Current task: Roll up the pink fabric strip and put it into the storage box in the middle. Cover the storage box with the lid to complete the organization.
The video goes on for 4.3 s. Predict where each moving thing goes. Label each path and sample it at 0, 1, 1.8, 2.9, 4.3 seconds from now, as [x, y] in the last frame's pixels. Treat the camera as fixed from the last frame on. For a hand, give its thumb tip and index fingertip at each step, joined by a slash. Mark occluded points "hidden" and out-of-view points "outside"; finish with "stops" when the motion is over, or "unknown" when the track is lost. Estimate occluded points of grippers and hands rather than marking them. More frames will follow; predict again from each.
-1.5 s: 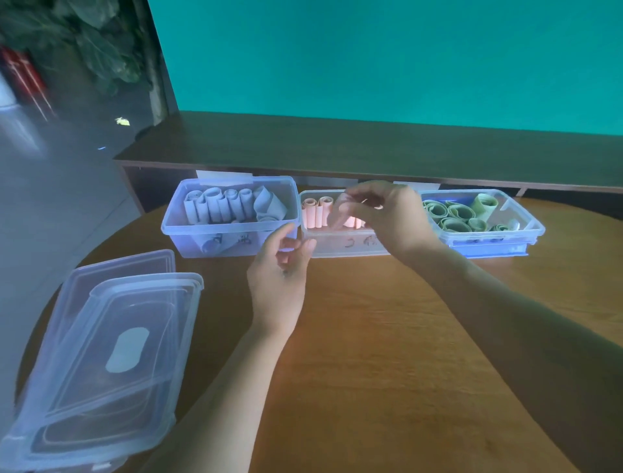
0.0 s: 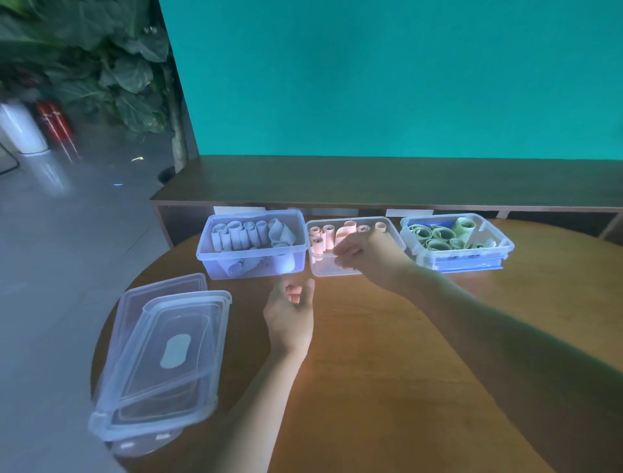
clear box of pink rolls: [352, 247] [352, 247] [352, 247] [363, 248] [419, 408]
clear lid with blue label: [171, 356] [173, 355] [289, 321] [309, 228] [377, 324]
left hand: [309, 278]/[298, 279] [117, 391]/[124, 385] [254, 368]/[236, 367] [264, 240]/[277, 251] [293, 353]/[310, 367]
right hand: [340, 261]/[336, 255] [209, 379]/[218, 381] [387, 307]/[380, 329] [389, 251]/[384, 265] [473, 429]/[468, 447]

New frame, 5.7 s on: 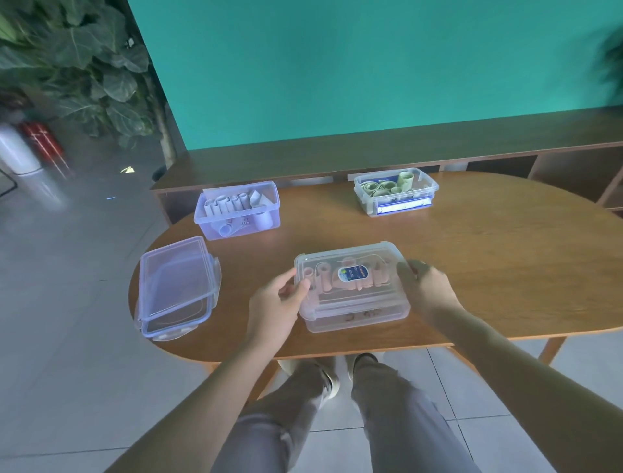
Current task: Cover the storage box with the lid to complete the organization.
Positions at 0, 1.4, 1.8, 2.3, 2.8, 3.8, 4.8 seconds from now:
clear box of pink rolls: [353, 295] [353, 295] [353, 295] [353, 295] [353, 295] [353, 295] [426, 271]
clear lid with blue label: [351, 274] [354, 274] [354, 274] [350, 271] [344, 271] [344, 271] [423, 255]
translucent purple lid: [175, 277] [175, 277] [175, 277] [175, 277] [175, 277] [171, 272] [235, 219]
left hand: [307, 279]/[297, 268] [308, 270]/[294, 280] [311, 270]/[301, 291] [308, 265]/[305, 289] [265, 256]/[263, 278] [132, 301]/[133, 291] [197, 256]/[186, 243]
right hand: [407, 266]/[406, 285] [400, 261]/[401, 277] [399, 261]/[404, 280] [399, 255]/[395, 242] [354, 239]/[351, 225] [205, 284]/[207, 282] [318, 259]/[336, 277]

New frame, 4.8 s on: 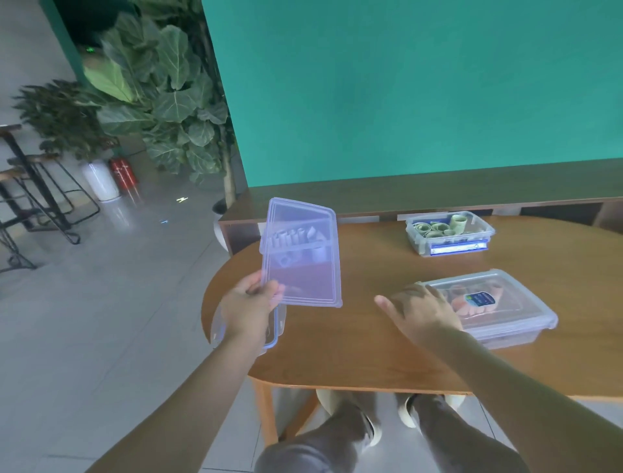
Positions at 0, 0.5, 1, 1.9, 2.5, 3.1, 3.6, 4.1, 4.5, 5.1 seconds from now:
clear box of pink rolls: [484, 316] [536, 315] stops
purple box of pale rolls: [296, 243] [296, 243] [296, 243] [296, 243] [296, 243] [297, 243] [338, 259] [374, 312] [377, 319] [366, 294]
clear lid with blue label: [482, 299] [535, 298] stops
translucent purple lid: [302, 253] [333, 244] [298, 194] [288, 213] [293, 224] [295, 230] [337, 245] [374, 297] [376, 302] [365, 280]
left hand: [273, 284]/[264, 272] [297, 271]/[292, 257] [256, 214]/[263, 210] [265, 215]/[268, 213] [272, 231]/[268, 229] [263, 234]/[264, 237] [300, 254]/[302, 252] [324, 311]/[324, 299] [355, 297]/[336, 276] [346, 275]/[329, 262]
right hand: [379, 295]/[393, 314] [421, 265]/[431, 292] [345, 154]/[338, 180] [326, 200]/[334, 200] [328, 228]/[329, 235] [332, 234]/[333, 242] [379, 257]/[381, 262] [431, 316]/[432, 322] [394, 294]/[406, 271] [376, 276]/[392, 259]

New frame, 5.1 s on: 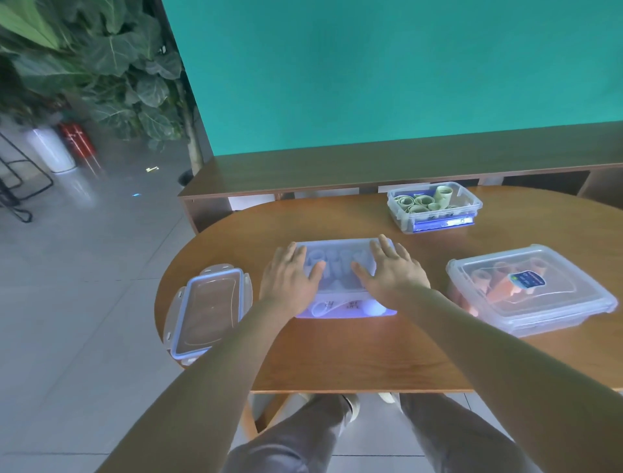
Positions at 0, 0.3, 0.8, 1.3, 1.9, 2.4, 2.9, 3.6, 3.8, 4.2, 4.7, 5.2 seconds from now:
purple box of pale rolls: [343, 282] [335, 253] [331, 231] [318, 235] stops
blue-latched box of green rolls: [433, 207] [433, 207] [433, 207] [433, 206] [420, 217] [404, 260] [357, 319] [345, 333] [342, 334] [342, 341] [335, 340] [335, 340]
translucent purple lid: [342, 266] [335, 239] [331, 218] [318, 223] stops
blue-rimmed clear lid with flaps: [208, 313] [208, 313] [208, 313] [208, 313] [208, 313] [208, 313] [208, 313] [203, 308] [221, 289] [323, 305] [332, 313] [329, 318]
left hand: [319, 261]/[301, 245] [313, 235]/[301, 227] [308, 216]/[299, 208] [297, 216]/[292, 208] [301, 233]/[297, 220] [298, 269]/[293, 249] [205, 333]/[197, 321] [167, 326]/[151, 325] [180, 304]/[170, 291] [277, 345]/[299, 333] [307, 377]/[329, 373] [310, 360]/[299, 332]
right hand: [354, 261]/[372, 240] [347, 235]/[363, 219] [345, 210]/[356, 202] [415, 205]/[415, 223] [409, 229]/[409, 233] [407, 287]/[397, 287] [372, 359]/[378, 385] [352, 361]/[363, 385] [343, 362]/[353, 387] [347, 370]/[345, 393] [406, 285]/[399, 287] [373, 279]/[367, 282]

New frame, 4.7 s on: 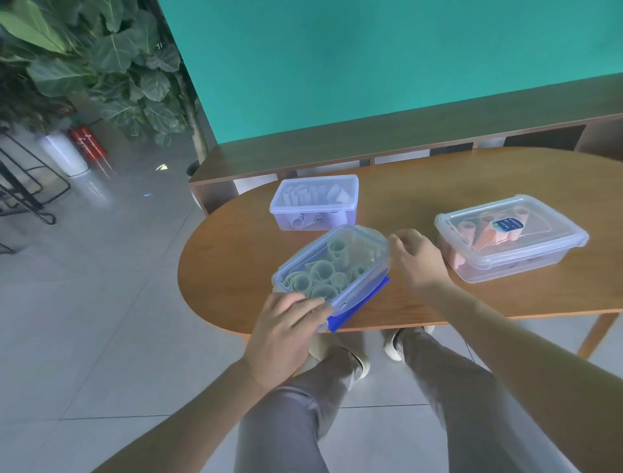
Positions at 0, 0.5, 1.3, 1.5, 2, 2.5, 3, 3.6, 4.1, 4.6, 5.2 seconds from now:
blue-latched box of green rolls: [333, 281] [333, 281] [332, 284] [333, 280] [347, 270] [348, 269] [346, 267] [346, 267] [348, 262] stops
blue-rimmed clear lid with flaps: [331, 265] [330, 272] [330, 272] [330, 267] [345, 257] [347, 256] [345, 255] [346, 254] [347, 250] stops
left hand: [309, 311]/[328, 309] [312, 299]/[302, 281] [310, 294]/[294, 272] [300, 287]/[294, 274] [304, 255]/[287, 250] [306, 253]/[300, 261] [298, 252]/[296, 259] [301, 254]/[296, 266] [298, 247]/[297, 262] [321, 256]/[310, 243] [340, 293]/[338, 273]
right hand: [394, 235]/[389, 239] [366, 235]/[362, 239] [363, 236]/[365, 249] [366, 239]/[369, 246] [390, 244]/[391, 257] [394, 244]/[398, 251] [394, 243]/[391, 262] [392, 241]/[398, 264] [393, 227]/[396, 253] [406, 255]/[400, 277] [385, 281]/[396, 280]

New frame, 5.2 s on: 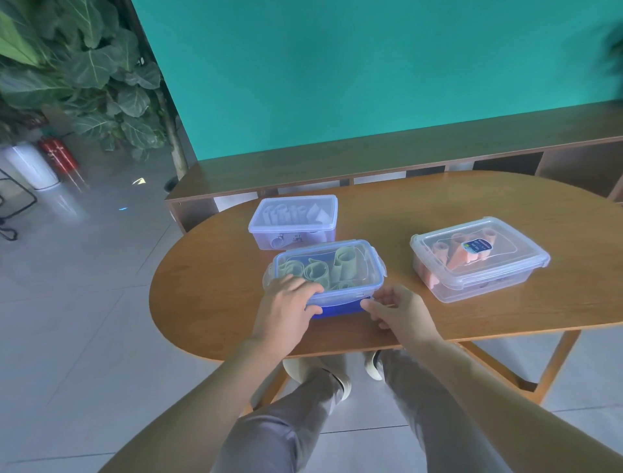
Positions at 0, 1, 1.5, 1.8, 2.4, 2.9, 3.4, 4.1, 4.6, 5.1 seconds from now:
clear lid with blue label: [478, 247] [478, 247] [478, 247] [481, 246] [492, 230] [514, 199] [612, 170] outside [524, 188] [331, 222]
blue-rimmed clear lid with flaps: [324, 268] [324, 266] [330, 257] [361, 230] [415, 197] [450, 186] [475, 178] [495, 238] stops
left hand: [319, 315]/[316, 295] [320, 309]/[317, 298] [324, 285]/[322, 267] [353, 251]/[346, 231] [410, 215]/[404, 206] [446, 205]/[436, 194] [473, 198]/[461, 190] [528, 275]/[516, 250] [472, 176]/[464, 170] [291, 234]/[285, 222]
right hand: [363, 303]/[374, 301] [355, 304]/[362, 317] [412, 288]/[416, 288] [440, 291]/[453, 264] [468, 259]/[477, 243] [537, 205]/[539, 196] outside outside [533, 196]/[539, 179] [363, 231]/[364, 221]

